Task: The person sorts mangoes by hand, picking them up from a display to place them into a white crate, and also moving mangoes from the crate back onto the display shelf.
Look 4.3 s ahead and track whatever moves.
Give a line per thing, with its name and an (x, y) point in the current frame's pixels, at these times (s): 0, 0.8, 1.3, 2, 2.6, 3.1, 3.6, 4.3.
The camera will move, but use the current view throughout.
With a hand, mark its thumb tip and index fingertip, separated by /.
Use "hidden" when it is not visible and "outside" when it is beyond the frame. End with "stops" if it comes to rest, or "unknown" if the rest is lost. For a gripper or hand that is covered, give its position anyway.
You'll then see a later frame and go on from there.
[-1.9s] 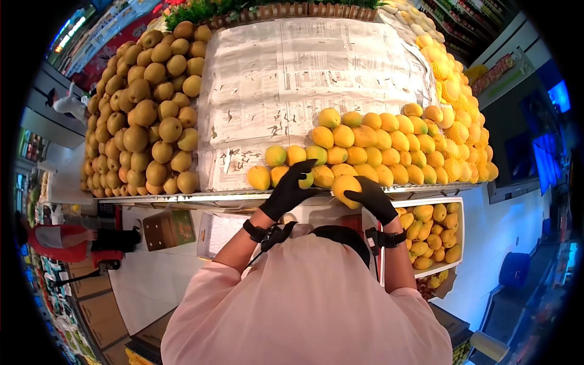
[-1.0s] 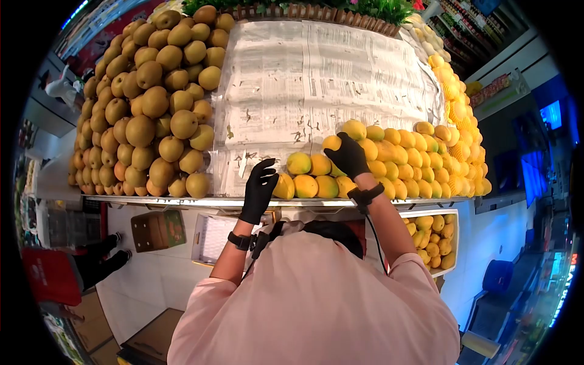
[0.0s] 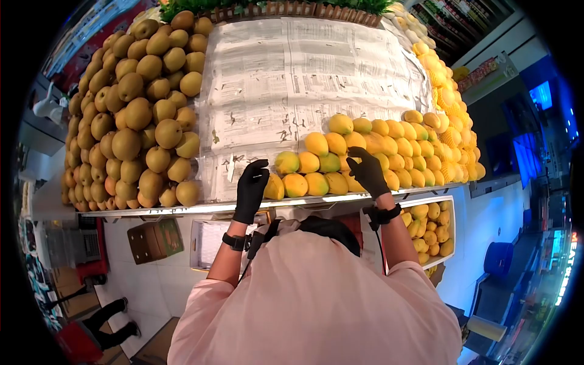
left hand: (267, 173)/(265, 162) (290, 180)/(297, 184) (305, 185)/(310, 195) (356, 208)/(355, 218) (371, 229)/(369, 235) (373, 233)/(370, 240) (372, 238)/(369, 242) (383, 231)/(379, 237)
right hand: (348, 161)/(350, 153) (377, 217)/(375, 216) (379, 235)/(379, 231) (394, 255)/(392, 255) (403, 259)/(401, 258) (419, 254)/(424, 253) (446, 247)/(451, 250) (445, 240)/(447, 243)

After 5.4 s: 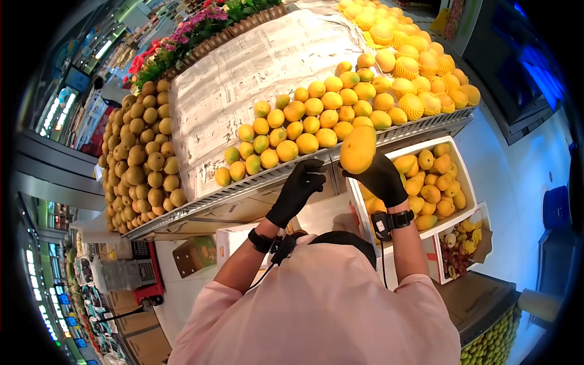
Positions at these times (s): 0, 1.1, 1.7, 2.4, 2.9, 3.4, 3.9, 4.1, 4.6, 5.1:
yellow mango with green patch: (358, 150) (283, 162) (290, 180) (265, 199) (206, 181) stops
left hand: (320, 178)/(320, 167) (294, 170)/(300, 161) (291, 196)/(285, 166) (276, 215)/(264, 186) (214, 187)/(198, 172) (211, 186)/(202, 172) (214, 191)/(204, 174) (215, 191)/(205, 173) (217, 190)/(205, 174) (215, 192)/(197, 174)
right hand: (349, 174)/(352, 159) (341, 179)/(334, 170) (313, 182)/(308, 172) (263, 209)/(260, 191) (262, 191)/(263, 179) (258, 180)/(260, 173) (265, 177)/(266, 171) (270, 178)/(271, 172) (296, 183)/(295, 177) (333, 181)/(326, 172)

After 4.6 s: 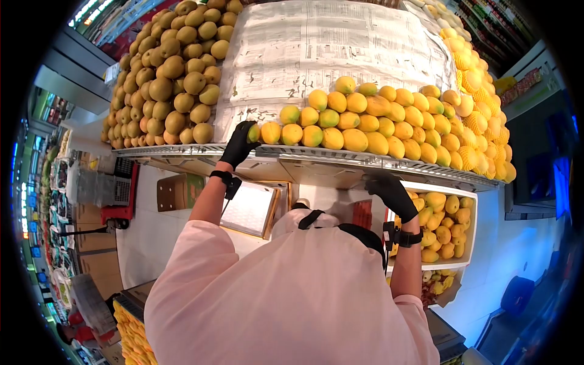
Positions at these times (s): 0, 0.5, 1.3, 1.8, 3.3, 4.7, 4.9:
left hand: (259, 145)/(255, 122) (261, 148)/(250, 120) (359, 191)/(361, 189) (371, 192)/(367, 196) (349, 188)/(352, 182) (365, 192)/(369, 186) (377, 192)/(381, 186)
right hand: (369, 184)/(366, 176) (397, 196)/(393, 184) (418, 231)/(415, 228) (425, 252)/(420, 254) (467, 212)/(466, 220) (472, 223)/(469, 217) (461, 229)/(460, 219)

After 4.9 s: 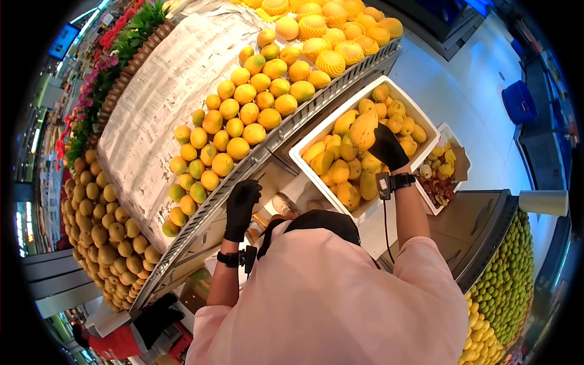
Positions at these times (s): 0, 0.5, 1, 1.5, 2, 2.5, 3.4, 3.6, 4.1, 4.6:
orange-yellow speckled mango: (363, 130) (338, 157) (318, 159) (299, 161) (282, 181) (255, 192) (180, 223) (157, 233) (145, 245) (152, 242)
left hand: (257, 192)/(256, 184) (309, 176)/(308, 159) (311, 172)/(314, 158) (297, 172)/(292, 152) (292, 191)/(274, 159) (266, 198)/(262, 173) (200, 227)/(191, 213) (166, 234)/(162, 219) (157, 242)/(145, 239) (166, 240)/(154, 235)
right hand: (374, 132)/(365, 124) (342, 159)/(341, 141) (345, 154)/(338, 146) (313, 166)/(314, 147) (295, 189)/(292, 152) (280, 185)/(276, 164) (245, 187)/(241, 180) (241, 185)/(239, 177) (212, 188)/(214, 183) (202, 188)/(204, 183)

